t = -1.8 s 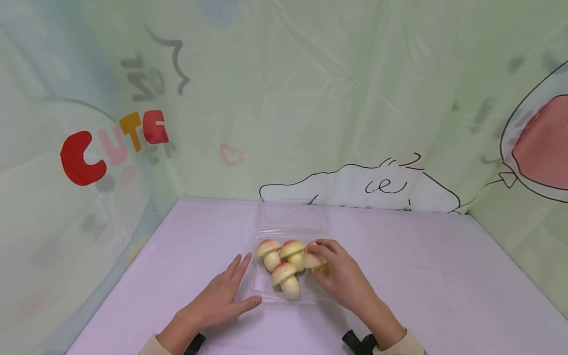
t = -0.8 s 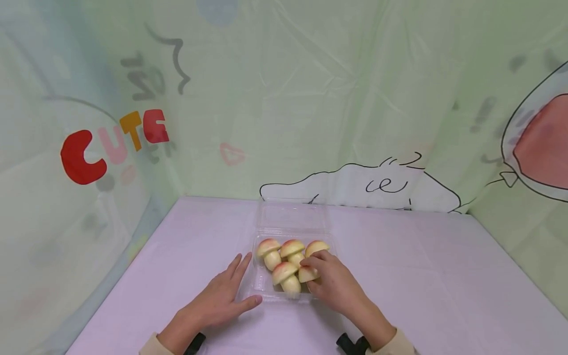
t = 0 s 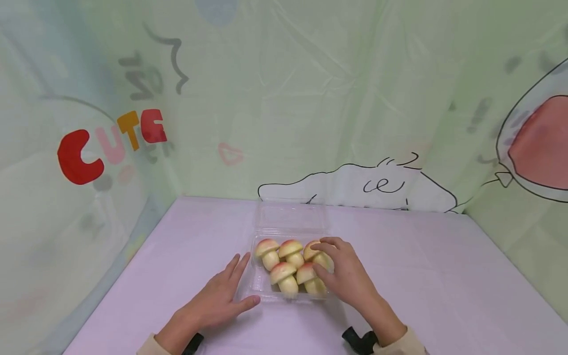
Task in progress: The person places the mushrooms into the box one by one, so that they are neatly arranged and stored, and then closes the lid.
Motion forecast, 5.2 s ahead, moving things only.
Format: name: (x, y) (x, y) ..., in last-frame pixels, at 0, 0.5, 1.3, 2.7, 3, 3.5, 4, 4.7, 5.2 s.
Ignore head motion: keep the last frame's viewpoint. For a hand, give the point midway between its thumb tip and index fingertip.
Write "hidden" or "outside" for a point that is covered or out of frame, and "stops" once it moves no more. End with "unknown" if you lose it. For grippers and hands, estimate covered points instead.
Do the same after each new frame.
right hand: (326, 256) (345, 233) (344, 229) (346, 229) (346, 227) (347, 227) (351, 223) (355, 225) (352, 236)

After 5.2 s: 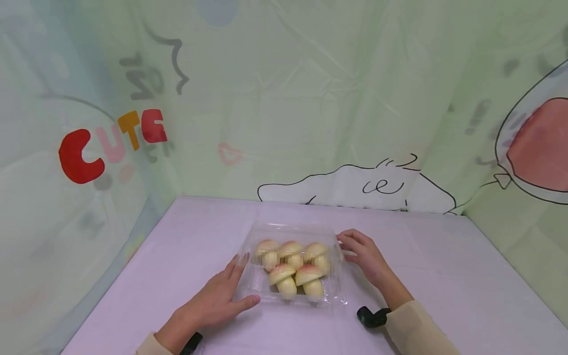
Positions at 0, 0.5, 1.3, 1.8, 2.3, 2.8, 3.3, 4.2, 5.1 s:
right hand: (351, 236) (350, 249) (355, 266) (357, 276) stops

